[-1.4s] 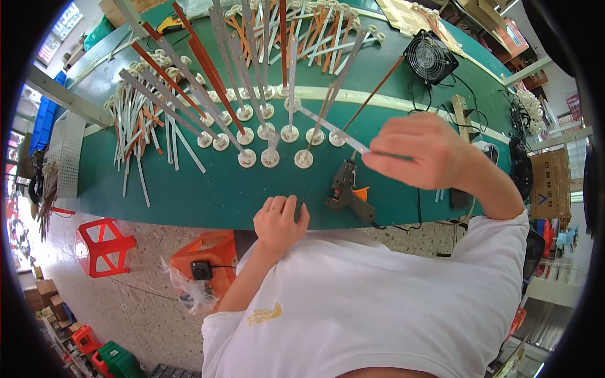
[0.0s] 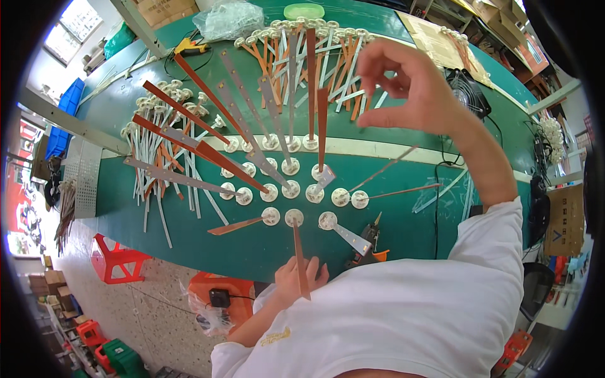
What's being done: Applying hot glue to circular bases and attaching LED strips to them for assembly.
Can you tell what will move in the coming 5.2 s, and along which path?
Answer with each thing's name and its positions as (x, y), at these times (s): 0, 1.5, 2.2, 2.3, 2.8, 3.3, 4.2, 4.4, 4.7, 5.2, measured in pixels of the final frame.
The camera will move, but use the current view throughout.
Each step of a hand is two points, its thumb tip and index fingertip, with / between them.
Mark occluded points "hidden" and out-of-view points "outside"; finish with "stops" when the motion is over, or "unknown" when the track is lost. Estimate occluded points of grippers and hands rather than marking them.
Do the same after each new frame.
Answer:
bunch of LED strips with round bases: (313, 94) (348, 95) (370, 91) (383, 84) (411, 45) (388, 12) (360, 55) (352, 56) (350, 61) (322, 72)
right hand: (367, 128)/(353, 82) (349, 61)/(346, 74) (373, 76)/(374, 85) (390, 66)/(390, 78) (392, 44)/(392, 41) (355, 17)/(350, 13) (377, 43)/(366, 33) (376, 38)/(370, 33) (373, 40)/(370, 35) (380, 29)/(375, 23)

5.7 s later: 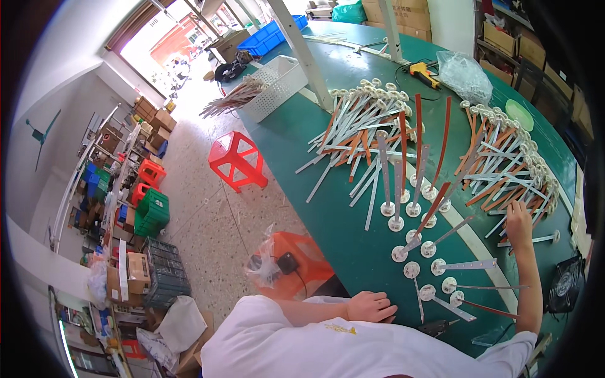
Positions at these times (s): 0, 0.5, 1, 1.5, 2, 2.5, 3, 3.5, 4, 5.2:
bunch of LED strips with round bases: (444, 146) (444, 146) (444, 146) (444, 146) (444, 146) (441, 153) (441, 155) (483, 182) (552, 163) (509, 167)
right hand: (512, 215)/(511, 209) (517, 221)/(515, 212) (539, 187)/(534, 145) (501, 212)/(513, 155) (428, 194)/(452, 123) (418, 158)/(426, 106) (425, 147)/(429, 151) (475, 175)/(479, 181) (550, 159)/(551, 157) (414, 201)/(402, 154)

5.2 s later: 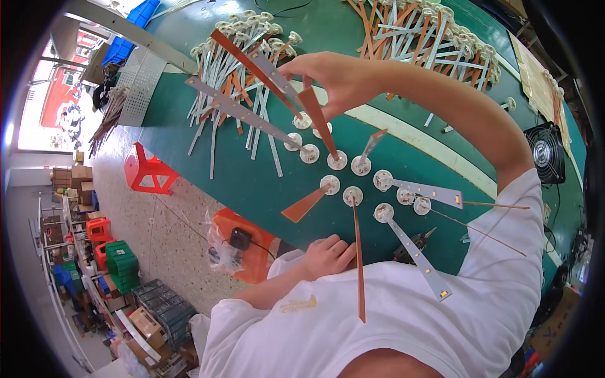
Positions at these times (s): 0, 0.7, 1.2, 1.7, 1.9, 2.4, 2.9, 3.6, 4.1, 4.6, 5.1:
LED strip with round white base: (255, 74) (255, 74) (255, 74) (255, 74) (255, 74) (255, 74) (255, 74) (255, 74) (265, 84) (266, 83) (240, 99)
left hand: (353, 251)/(352, 248) (360, 244)/(358, 243) (268, 180)/(265, 177) (286, 121)/(297, 104) (289, 117)/(303, 101) (260, 101)/(264, 91) (244, 162)/(236, 149) (255, 160)/(242, 142) stops
right hand: (313, 125)/(275, 79) (544, 133)/(539, 47) unknown

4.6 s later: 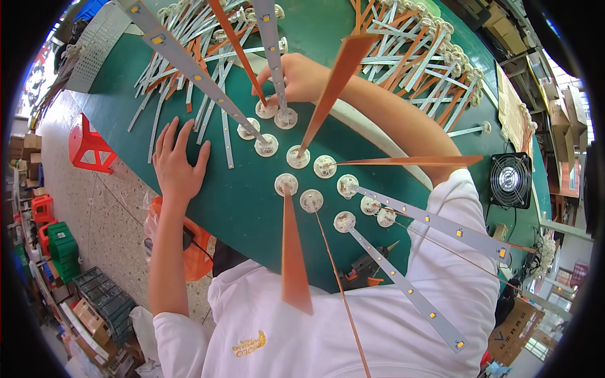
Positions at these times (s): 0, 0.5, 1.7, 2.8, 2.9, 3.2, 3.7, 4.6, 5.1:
LED strip with round white base: (236, 49) (200, 61) (516, 201) (514, 225) stops
LED strip with round white base: (454, 254) (454, 254) (454, 254) (455, 258) (447, 264) (517, 213) (510, 215) stops
LED strip with round white base: (454, 228) (454, 228) (454, 228) (454, 228) (454, 228) (454, 228) (454, 228) (498, 176) (488, 209)
right hand: (270, 105)/(261, 94) (264, 112)/(247, 101) (461, 184)/(463, 184) (394, 223)/(400, 215) (392, 223)/(396, 215) (457, 184)/(459, 182) (442, 204)/(455, 193) (447, 163)/(452, 163) (443, 182)/(453, 179)

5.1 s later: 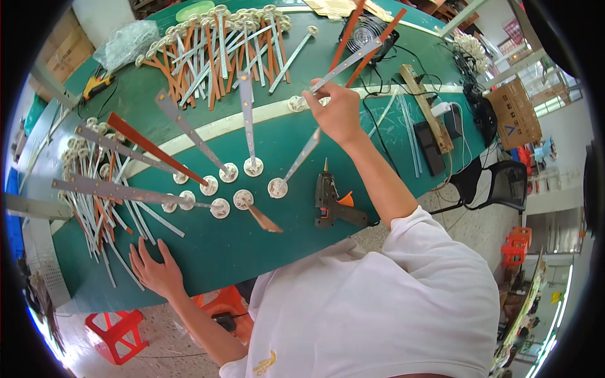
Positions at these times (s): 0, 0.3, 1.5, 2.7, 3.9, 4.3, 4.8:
LED strip with round white base: (340, 68) (316, 51) (320, 55) stops
LED strip with round white base: (302, 157) (302, 157) (265, 173) (273, 63) stops
LED strip with round white base: (249, 118) (249, 118) (249, 118) (243, 125) (252, 70) stops
LED strip with round white base: (262, 217) (262, 217) (262, 217) (262, 217) (262, 217) (335, 100) (387, 69)
right hand: (307, 94)/(313, 83) (297, 81)/(304, 83) (279, 189)/(277, 180) (253, 162)/(250, 155) (270, 200)/(255, 181) (294, 141)/(294, 139) (367, 82)/(369, 83)

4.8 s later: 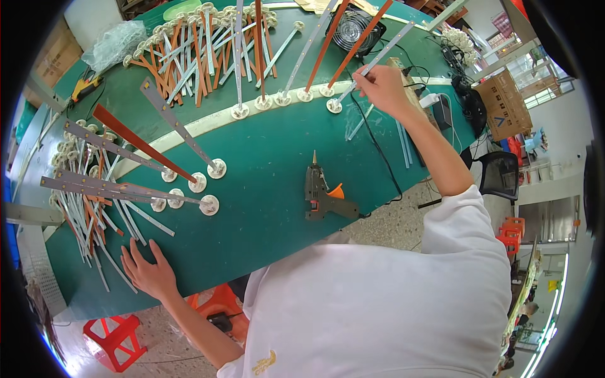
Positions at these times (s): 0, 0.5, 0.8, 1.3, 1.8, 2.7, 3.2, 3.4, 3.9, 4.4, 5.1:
LED strip with round white base: (373, 62) (310, 130) stops
LED strip with round white base: (180, 128) (180, 128) (181, 133) (193, 85) (194, 77) (191, 78) (185, 83) (185, 83) (185, 83) (185, 83) hidden
LED strip with round white base: (145, 146) (145, 146) (145, 146) (145, 146) (145, 146) (145, 146) (145, 124) (157, 90) (166, 87) (164, 83) (129, 108)
right hand: (354, 76)/(355, 76) (364, 73)/(360, 55) (161, 107)/(162, 92) (179, 19)/(186, 24) (176, 13)/(184, 10) (165, 17)/outside (126, 38)/(138, 40) (142, 17)/(150, 19) (146, 15)/(151, 14) (144, 18)/(151, 13) (171, 163)/(155, 154)

